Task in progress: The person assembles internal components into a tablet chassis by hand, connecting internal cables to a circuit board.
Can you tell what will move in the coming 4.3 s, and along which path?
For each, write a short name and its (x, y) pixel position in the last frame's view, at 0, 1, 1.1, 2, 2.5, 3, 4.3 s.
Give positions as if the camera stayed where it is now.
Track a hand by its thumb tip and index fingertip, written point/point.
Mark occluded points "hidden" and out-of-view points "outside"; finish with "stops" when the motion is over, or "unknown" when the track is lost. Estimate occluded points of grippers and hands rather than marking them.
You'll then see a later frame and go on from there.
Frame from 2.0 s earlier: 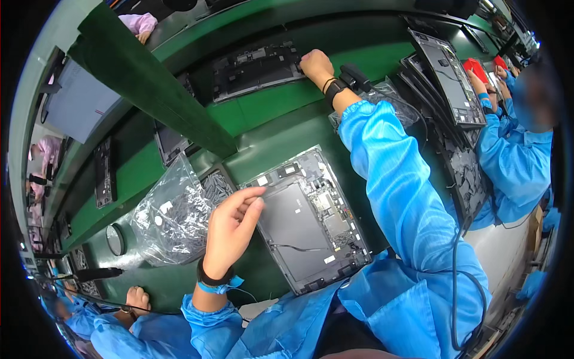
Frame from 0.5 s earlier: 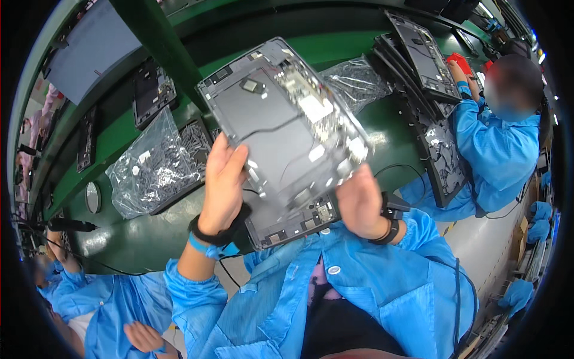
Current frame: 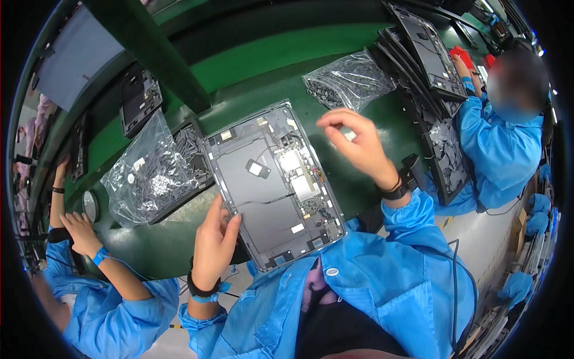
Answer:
left hand: (237, 220)/(227, 194) (185, 164)/(184, 159) (186, 165)/(185, 160) (184, 162)/(181, 162) (233, 144)/(232, 138) (270, 122)/(276, 111) (250, 135)/(254, 133)
right hand: (330, 129)/(325, 123) (324, 104)/(322, 100) (323, 103)/(322, 100) (324, 107)/(321, 102) (322, 104)/(320, 101) (307, 104)/(301, 101) (291, 114)/(291, 109)

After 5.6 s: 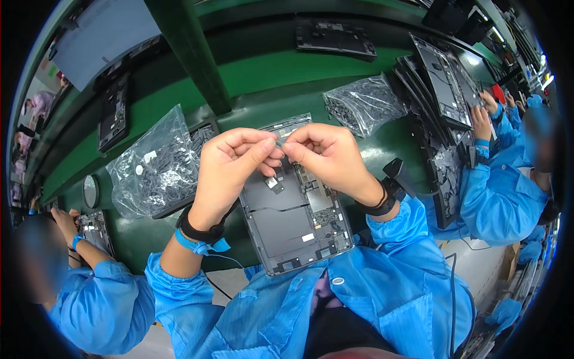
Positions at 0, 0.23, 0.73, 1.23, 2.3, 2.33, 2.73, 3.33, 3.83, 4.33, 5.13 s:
small grey strip: (279, 144) (280, 139) (282, 121) (290, 124) (287, 126) (287, 126) (289, 126) (289, 129) hidden hidden hidden
left hand: (269, 141)/(275, 138) (272, 139)/(274, 135) (274, 118)/(274, 113) (285, 131)/(284, 126) (281, 135)/(280, 130) (280, 135)/(280, 130) (282, 136)/(281, 131) (281, 135)/(280, 133) (289, 171)/(298, 151) (276, 135)/(281, 123) (281, 133)/(277, 131)
right hand: (287, 146)/(285, 145) (291, 141)/(292, 136) (313, 120)/(318, 115) (304, 129)/(305, 124) (304, 133)/(306, 129) (304, 134)/(306, 130) (304, 131)/(306, 128) (303, 133)/(309, 129) (331, 151)/(326, 142) (319, 158)/(312, 146) (315, 161)/(307, 145)

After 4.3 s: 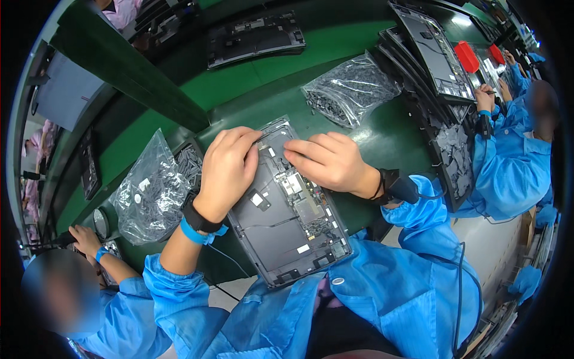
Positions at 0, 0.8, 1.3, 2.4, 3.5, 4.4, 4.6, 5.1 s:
grey tablet chassis with circuit board: (280, 205) (280, 205) (280, 205) (281, 210) (259, 214) (136, 127) (132, 132) (117, 141)
grey tablet chassis with circuit board: (256, 39) (256, 39) (256, 39) (256, 39) (256, 39) (209, 68) (201, 73) (198, 71)
left hand: (254, 148)/(258, 135) (261, 143)/(257, 142) (228, 197)/(210, 176) (280, 254)/(246, 228) (255, 259)/(219, 226) (121, 148)/(120, 140) (118, 153)/(110, 148) (156, 195)/(154, 174)
right hand: (303, 166)/(293, 156) (301, 167)/(291, 151) (329, 163)/(316, 144) (314, 192)/(309, 156) (309, 200)/(302, 163) (240, 61)/(255, 58) (235, 60)/(242, 59) (218, 70)/(235, 61)

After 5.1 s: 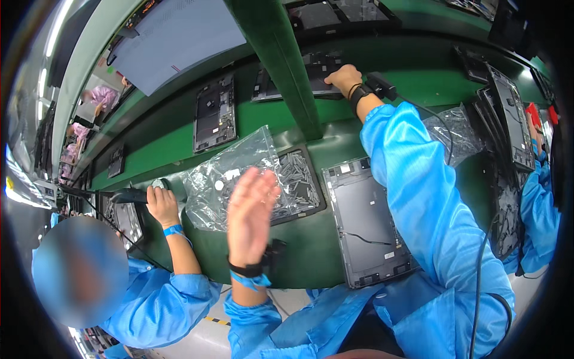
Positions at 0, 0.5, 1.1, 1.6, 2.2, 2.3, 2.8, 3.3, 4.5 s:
grey tablet chassis with circuit board: (300, 76) (322, 64) (377, 200) (365, 222) (361, 228) stops
left hand: (256, 191)/(254, 167) (331, 125)/(337, 122) (340, 221)/(339, 191) (321, 257)/(316, 245) (371, 182)/(380, 161) (367, 184)/(379, 162) (351, 221)/(358, 200) (285, 195)/(286, 188) (281, 188)/(279, 188)
right hand: (322, 81)/(337, 76) (341, 61)/(342, 60) (469, 160)/(462, 151) (416, 149)/(417, 147) (413, 152)/(414, 147) (411, 153)/(411, 145) (423, 145)/(419, 141) (391, 160)/(392, 156) (386, 160)/(387, 155)

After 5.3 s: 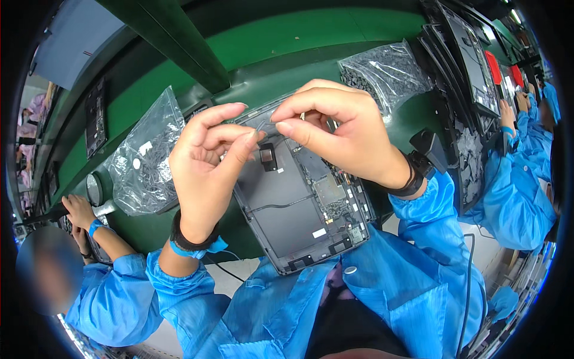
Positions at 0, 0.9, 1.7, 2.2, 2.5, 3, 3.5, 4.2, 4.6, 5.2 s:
grey tablet chassis with circuit board: (294, 186) (294, 186) (294, 186) (294, 186) (294, 186) (294, 186) (294, 186) (294, 186) (294, 186) (286, 141)
small grey strip: (266, 131) (284, 101) (285, 100) (284, 101) (283, 101) hidden hidden hidden hidden hidden
left hand: (250, 137)/(243, 108) (271, 109)/(272, 101) (275, 107)/(272, 102) (275, 107)/(273, 103) (278, 106)/(268, 109) (262, 104)/(262, 89) (273, 105)/(271, 101) (276, 106)/(272, 105) (234, 163)/(225, 130) (235, 200)/(230, 165)
right hand: (284, 128)/(282, 117) (309, 103)/(309, 96) (304, 100)/(306, 97) (305, 101)/(303, 94) (303, 102)/(302, 96) (320, 134)/(312, 118) (335, 162)/(324, 145) (323, 135)/(309, 115) (340, 138)/(330, 110) (358, 149)/(349, 107)

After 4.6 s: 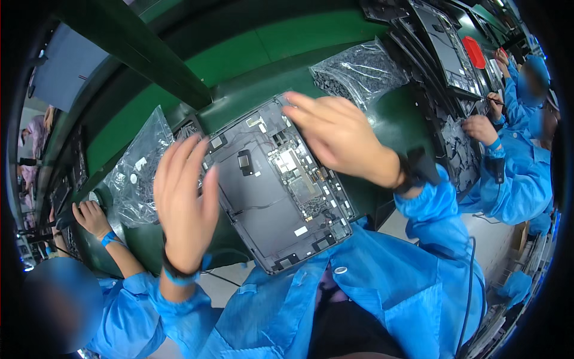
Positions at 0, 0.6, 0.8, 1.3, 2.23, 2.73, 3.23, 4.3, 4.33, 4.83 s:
grey tablet chassis with circuit board: (274, 185) (255, 151) (282, 54) (249, 24) (205, 60) stops
left hand: (212, 174)/(201, 144) (215, 208)/(211, 176) (230, 208)/(228, 183) (256, 145)/(251, 143) (221, 96)/(209, 72) unknown
right hand: (312, 140)/(298, 115) (325, 149)/(316, 110) (333, 42)/(322, 33) outside (142, 214)/(107, 200) (152, 243)/(123, 183) (127, 206)/(121, 208) (155, 207)/(134, 202) (146, 210)/(125, 211) (129, 300)/(129, 301)

